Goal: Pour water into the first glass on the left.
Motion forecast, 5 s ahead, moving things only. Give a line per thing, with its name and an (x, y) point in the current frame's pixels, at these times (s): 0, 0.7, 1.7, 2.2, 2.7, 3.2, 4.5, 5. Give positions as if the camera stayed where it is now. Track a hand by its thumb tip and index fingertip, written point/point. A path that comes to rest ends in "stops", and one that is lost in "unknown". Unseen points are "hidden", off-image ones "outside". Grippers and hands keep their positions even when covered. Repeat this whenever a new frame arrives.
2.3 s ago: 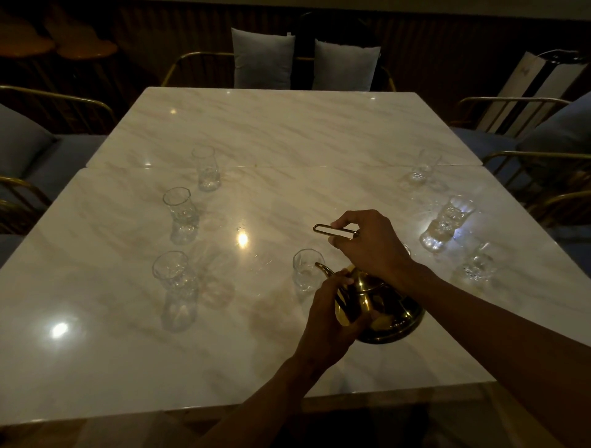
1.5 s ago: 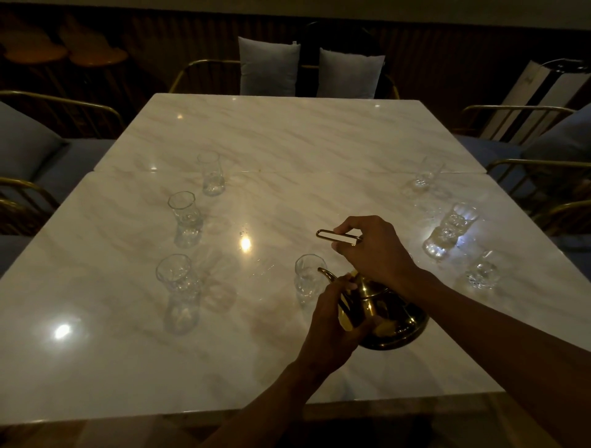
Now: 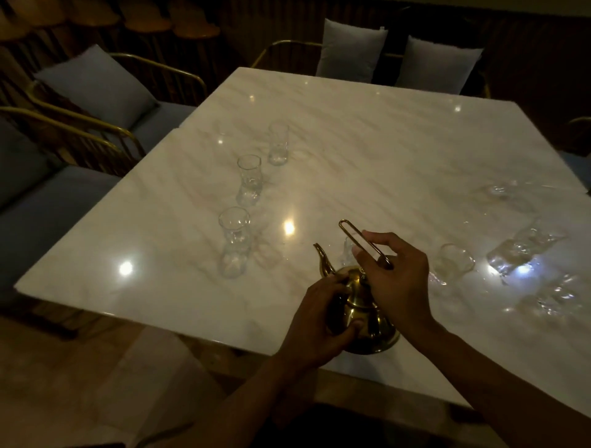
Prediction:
gold metal teapot: (360, 308) (251, 287) (223, 262) (238, 248) (244, 244) stops
left hand: (363, 318)/(353, 283) (256, 300)/(258, 265) (224, 263)/(219, 235) (237, 249)/(233, 226) (240, 241)/(236, 222) stops
right hand: (356, 249)/(362, 231) (261, 227)/(273, 212) (216, 191)/(223, 184) (216, 181)/(223, 176) (219, 178)/(228, 172) (218, 179)/(227, 173) (216, 184)/(226, 178) (215, 183)/(222, 177)

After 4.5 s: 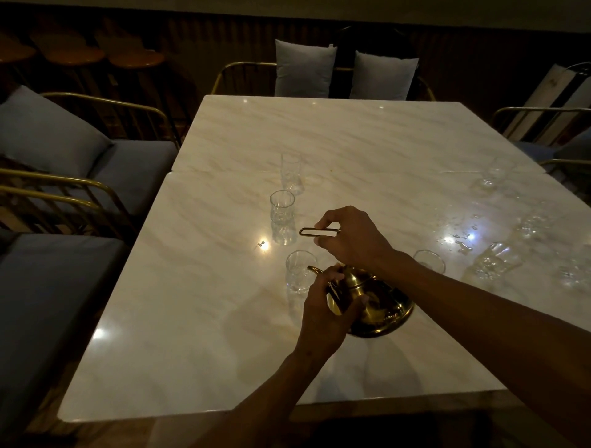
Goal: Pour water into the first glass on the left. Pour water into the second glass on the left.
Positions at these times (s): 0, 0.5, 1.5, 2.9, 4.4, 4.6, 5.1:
gold metal teapot: (367, 297) (364, 295) (366, 319) (118, 328) (173, 217) (186, 207) (207, 184)
left hand: (366, 295)/(347, 276) (363, 294)/(344, 274) (365, 317)/(354, 293) (129, 333)/(137, 297) (178, 229)/(198, 207) (188, 218)/(212, 202) (211, 194)/(231, 181)
right hand: (313, 238)/(316, 229) (312, 238)/(314, 229) (339, 257)/(339, 245) (123, 264)/(141, 248) (190, 174)/(202, 167) (209, 171)/(221, 167) (237, 151)/(244, 151)

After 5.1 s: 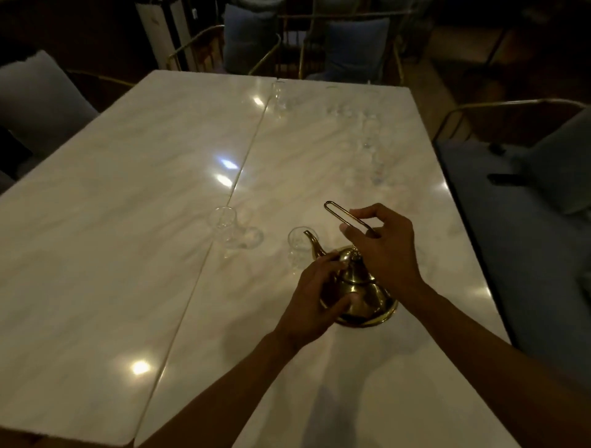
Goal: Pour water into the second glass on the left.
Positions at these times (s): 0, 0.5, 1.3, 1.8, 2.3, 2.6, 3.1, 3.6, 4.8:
gold metal teapot: (359, 285) (347, 281) (352, 278) (354, 279) (354, 277) (354, 276) (354, 273) (352, 273) (347, 283)
left hand: (355, 291)/(349, 258) (343, 282)/(331, 254) (348, 276)/(335, 250) (348, 277)/(335, 253) (346, 276)/(334, 250) (347, 275)/(335, 251) (346, 270)/(333, 246) (346, 269)/(332, 247) (343, 279)/(334, 255)
right hand: (343, 224)/(350, 214) (312, 216)/(319, 209) (310, 216)/(317, 208) (309, 218)/(316, 211) (306, 218)/(312, 211) (307, 217)/(312, 210) (305, 214)/(310, 208) (303, 215)/(307, 209) (312, 223)/(317, 217)

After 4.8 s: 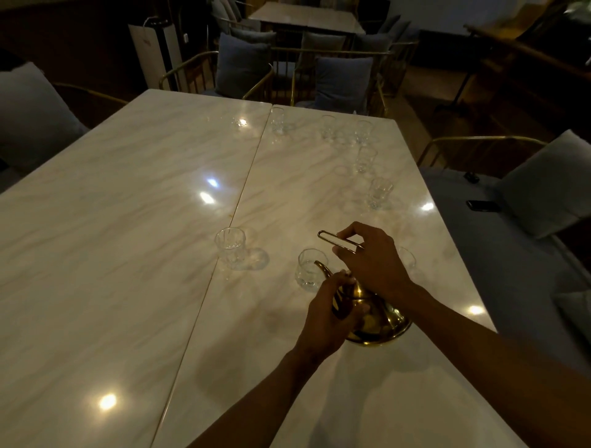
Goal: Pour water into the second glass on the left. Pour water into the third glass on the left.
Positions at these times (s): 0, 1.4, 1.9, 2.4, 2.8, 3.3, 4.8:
gold metal teapot: (370, 306) (285, 414) (224, 342) (213, 296) (227, 269) (234, 263) (234, 258)
left hand: (364, 302)/(353, 277) (292, 413)/(283, 370) (230, 348)/(239, 317) (220, 290)/(226, 266) (225, 261)/(225, 243) (227, 256)/(227, 240) (229, 247)/(226, 234)
right hand: (335, 246)/(340, 240) (277, 349)/(285, 331) (232, 282)/(243, 270) (216, 222)/(226, 217) (210, 200)/(219, 195) (209, 203)/(218, 197) (201, 199)/(210, 193)

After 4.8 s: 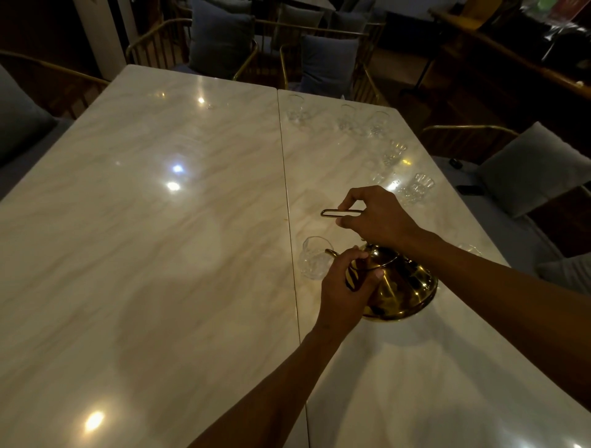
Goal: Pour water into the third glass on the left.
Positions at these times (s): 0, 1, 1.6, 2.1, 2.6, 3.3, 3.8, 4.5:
gold metal teapot: (392, 281) (396, 283) (394, 283) (392, 288) (394, 299) (272, 303) (222, 222) (219, 217)
left hand: (377, 269)/(368, 254) (381, 268)/(372, 252) (380, 269)/(372, 253) (379, 272)/(372, 255) (382, 279)/(380, 258) (277, 295)/(269, 269) (233, 223)/(226, 205) (231, 225)/(224, 204)
right hand: (335, 218)/(341, 211) (335, 220)/(341, 212) (333, 224)/(339, 216) (347, 222)/(351, 214) (358, 217)/(366, 203) (254, 244)/(262, 232) (217, 184)/(217, 174) (218, 189)/(213, 178)

